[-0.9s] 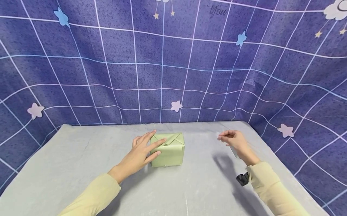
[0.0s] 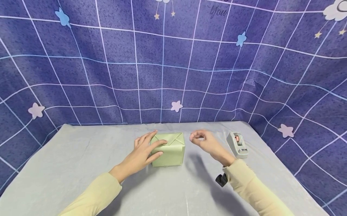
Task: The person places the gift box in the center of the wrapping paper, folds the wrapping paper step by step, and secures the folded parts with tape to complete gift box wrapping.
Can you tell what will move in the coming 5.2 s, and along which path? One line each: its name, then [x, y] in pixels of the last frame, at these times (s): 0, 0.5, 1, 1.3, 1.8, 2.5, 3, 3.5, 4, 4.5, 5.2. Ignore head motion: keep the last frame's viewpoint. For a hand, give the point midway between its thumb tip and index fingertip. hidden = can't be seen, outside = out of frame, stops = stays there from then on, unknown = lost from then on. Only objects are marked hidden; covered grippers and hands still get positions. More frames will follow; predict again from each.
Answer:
small piece of clear tape: [191, 136] [179, 137] [171, 140] [167, 141] stops
right hand: [186, 140] [176, 141] [169, 142] [166, 143] [166, 142] [166, 144] [166, 143] [167, 144] [168, 145] [168, 147] [176, 135]

